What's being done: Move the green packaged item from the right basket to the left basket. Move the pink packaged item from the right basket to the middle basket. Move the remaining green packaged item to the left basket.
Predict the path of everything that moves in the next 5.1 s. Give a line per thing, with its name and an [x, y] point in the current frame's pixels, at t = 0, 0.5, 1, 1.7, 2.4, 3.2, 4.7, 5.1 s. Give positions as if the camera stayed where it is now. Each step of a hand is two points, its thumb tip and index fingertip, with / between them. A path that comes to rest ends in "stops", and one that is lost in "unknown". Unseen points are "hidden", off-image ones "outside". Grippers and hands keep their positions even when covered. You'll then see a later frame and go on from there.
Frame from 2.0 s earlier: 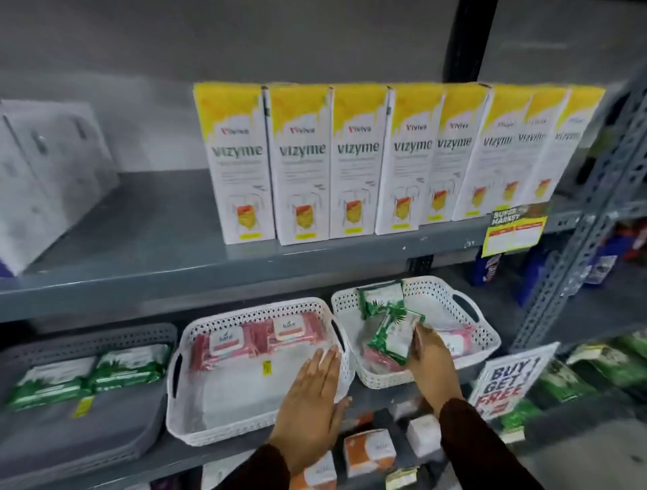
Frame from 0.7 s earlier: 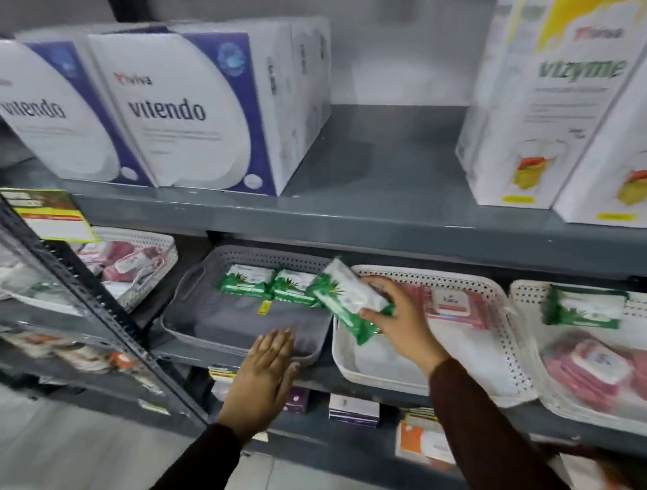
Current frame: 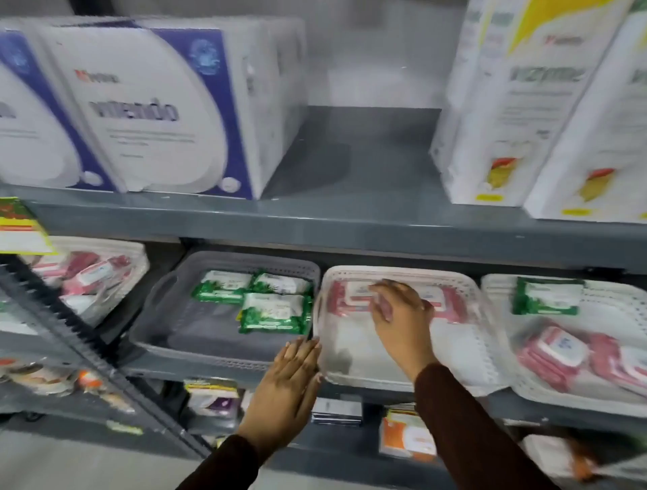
green wipes pack: [548, 297] [548, 297] [548, 297] [548, 297] [548, 297] [548, 297] [327, 299] [223, 295]
pink Kara wipes pack: [554, 356] [572, 356] [523, 295] [451, 323] stops
pink Kara wipes pack: [622, 364] [622, 364] [622, 364] [622, 364] [535, 315] [383, 337] stops
left hand: [319, 373]/[322, 347] [493, 400]/[479, 376] [450, 400]/[448, 368] [494, 405]/[473, 370] [429, 397]/[419, 364] [407, 393]/[398, 366] [285, 378]/[274, 349] [238, 380]/[238, 348]
right hand: [375, 308]/[372, 292] [542, 329]/[564, 353] [510, 332]/[538, 286] [568, 333]/[578, 327] [554, 320]/[575, 320] [491, 296]/[485, 292] [319, 298]/[331, 282] [242, 314]/[237, 300]

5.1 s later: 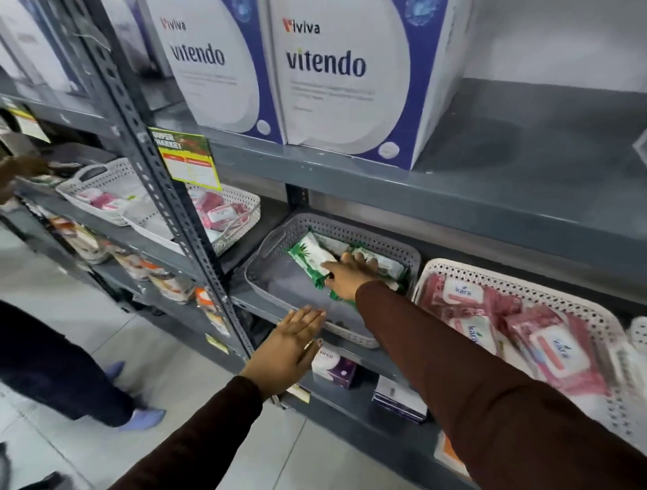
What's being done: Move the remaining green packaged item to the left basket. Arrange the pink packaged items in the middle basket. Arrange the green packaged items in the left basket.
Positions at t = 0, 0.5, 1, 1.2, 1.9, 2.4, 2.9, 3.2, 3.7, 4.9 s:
green wipes pack: [314, 259] [301, 271] [301, 271] [301, 271] [301, 271] [301, 271] [301, 271] [301, 271] [305, 270] [306, 269]
pink Kara wipes pack: [558, 351] [558, 351] [546, 351] [540, 369] [544, 363] [548, 367] stops
pink Kara wipes pack: [475, 335] [475, 335] [473, 357] [471, 356] [455, 336] [457, 346] [456, 331] [455, 332] [463, 339] [463, 339]
left hand: [320, 338]/[323, 310] [398, 332]/[401, 313] [458, 349]/[495, 339] [456, 355]/[476, 331] [530, 379]/[530, 357] [456, 316]/[452, 334] [452, 286]/[476, 311] [411, 271]/[430, 283] [313, 280]/[317, 266] [330, 256]/[338, 244]
right hand: [329, 281]/[325, 266] [488, 326]/[493, 305] [543, 377]/[549, 338] [553, 394]/[530, 353] [562, 386]/[556, 368] [483, 378]/[467, 367] [486, 359]/[483, 326] [468, 341]/[477, 312] [350, 304]/[357, 277] [344, 262]/[351, 249]

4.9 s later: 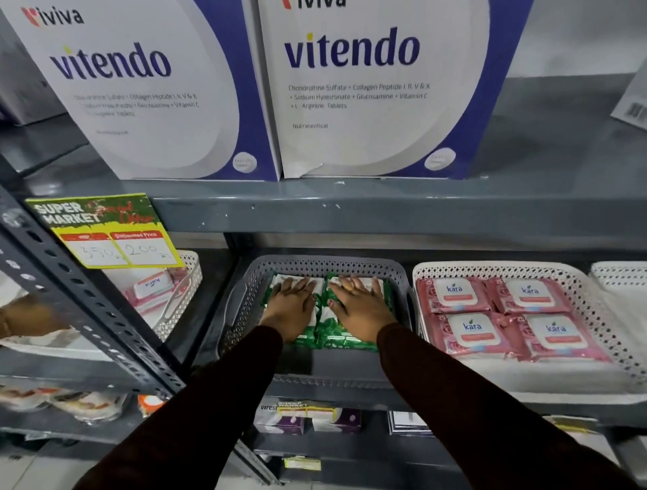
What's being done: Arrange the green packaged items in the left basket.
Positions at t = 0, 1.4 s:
green wipes pack: [349, 325] [379, 332]
green wipes pack: [291, 321] [320, 328]
left hand: [311, 296]/[313, 279] [478, 321]/[485, 280]
right hand: [332, 298]/[331, 280] [541, 309]/[532, 284]

